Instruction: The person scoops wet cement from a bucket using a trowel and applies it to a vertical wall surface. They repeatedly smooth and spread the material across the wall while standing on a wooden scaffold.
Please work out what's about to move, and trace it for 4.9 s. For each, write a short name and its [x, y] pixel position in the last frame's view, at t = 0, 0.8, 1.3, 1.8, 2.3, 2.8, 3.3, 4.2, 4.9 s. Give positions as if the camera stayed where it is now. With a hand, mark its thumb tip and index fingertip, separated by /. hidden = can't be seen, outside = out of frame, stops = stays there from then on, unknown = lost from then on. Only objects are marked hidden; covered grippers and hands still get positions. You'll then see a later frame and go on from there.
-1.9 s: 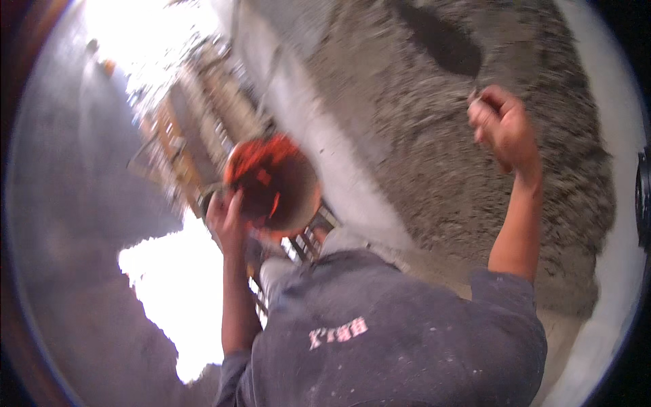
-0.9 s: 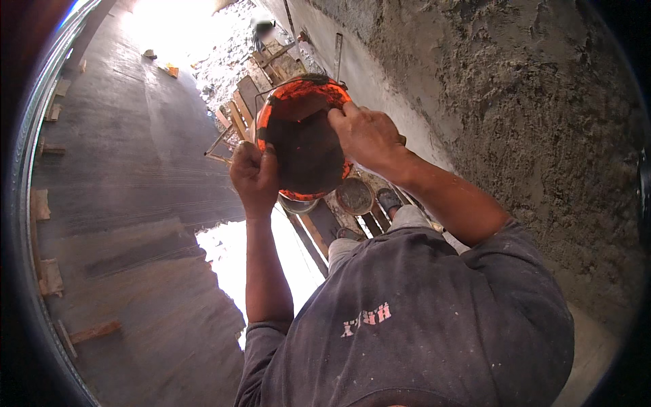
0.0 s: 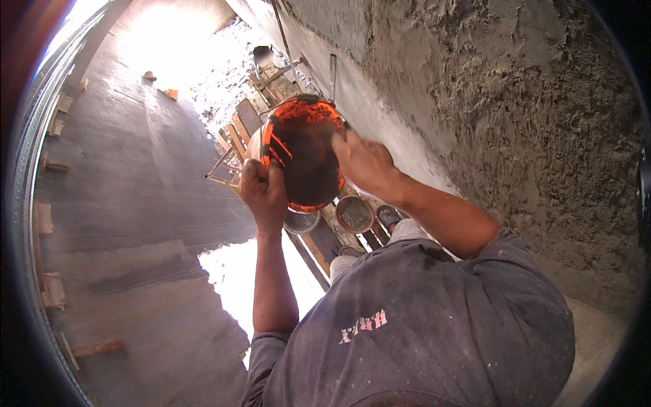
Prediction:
orange plastic bucket: [301, 153] [273, 148] [292, 113] [321, 88] [294, 112] [257, 215] [268, 212] [274, 226] [285, 224]
metal trowel with wooden handle: [323, 135] [330, 116] [334, 142] [349, 129] [485, 2] [520, 6] outside [522, 9] [543, 23]
left hand: [272, 163]/[264, 183] [242, 168]/[237, 190] [271, 118]/[262, 139] [273, 111]/[270, 132] [245, 145]/[245, 152] [230, 237]/[235, 245] [237, 238]/[242, 247] [248, 249]/[252, 260] [259, 245]/[260, 257]
right hand: [346, 156]/[346, 150] [371, 130]/[364, 117] [363, 159]/[359, 149] [385, 149]/[387, 137] [492, 23]/[494, 24] [527, 37]/[534, 44] outside/[521, 6] [542, 23]/[551, 29] [557, 41]/[560, 49]

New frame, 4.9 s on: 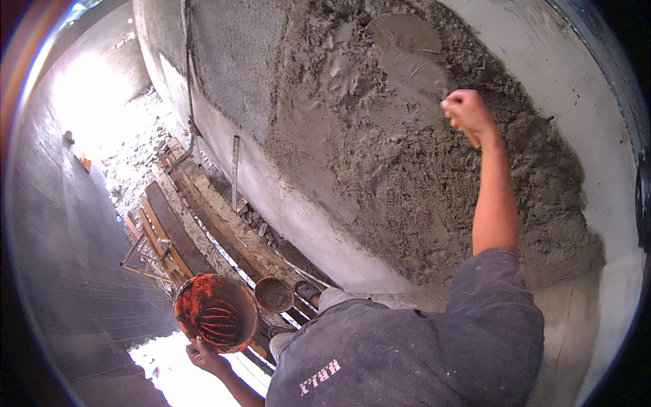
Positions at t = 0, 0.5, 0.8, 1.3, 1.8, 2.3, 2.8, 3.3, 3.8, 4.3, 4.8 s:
orange plastic bucket: [216, 313] [215, 282] [224, 260] [210, 263] [204, 252] [197, 231] [210, 220] [188, 307] [206, 331] [214, 337] [213, 348]
metal trowel with wooden handle: [435, 86] [433, 71] [249, 231] [236, 255] [235, 263] [245, 231] [255, 235] [428, 75] [424, 110] [386, 53] [410, 93]
left hand: [195, 337]/[200, 349] [192, 307]/[192, 309] [194, 280]/[194, 293] [188, 282]/[187, 299] [181, 275]/[181, 293] [175, 247]/[172, 272] [177, 253]/[180, 265] [165, 335]/[173, 348] [188, 358]/[198, 368] [198, 363]/[206, 370] [200, 373]/[210, 384]
right hand: [448, 99]/[450, 105] [440, 107]/[440, 119] [285, 249]/[287, 242] [261, 255]/[258, 249] [260, 269]/[253, 261] [280, 224]/[272, 220] [289, 249]/[292, 237] [423, 106]/[426, 110] [451, 116]/[457, 117] [406, 54]/[412, 56] [419, 102]/[422, 108]

